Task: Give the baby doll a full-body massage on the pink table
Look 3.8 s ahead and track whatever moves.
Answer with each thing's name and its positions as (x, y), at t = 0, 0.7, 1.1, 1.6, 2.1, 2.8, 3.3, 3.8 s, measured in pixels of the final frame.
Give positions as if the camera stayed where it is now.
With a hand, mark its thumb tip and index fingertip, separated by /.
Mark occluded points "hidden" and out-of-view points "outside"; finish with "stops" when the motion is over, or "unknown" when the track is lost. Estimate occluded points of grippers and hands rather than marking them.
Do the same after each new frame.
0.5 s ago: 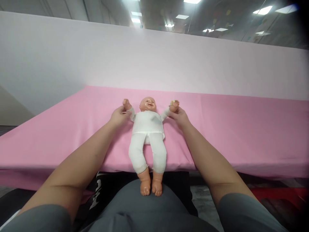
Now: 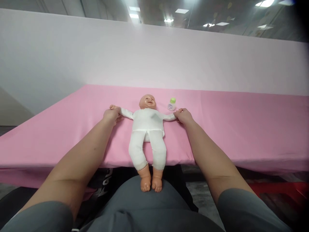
left hand: (122, 109)/(118, 109) (140, 117)/(141, 112) (140, 121)/(143, 116) (123, 109)/(119, 108) (128, 107)/(125, 106) (139, 120)/(143, 116) unknown

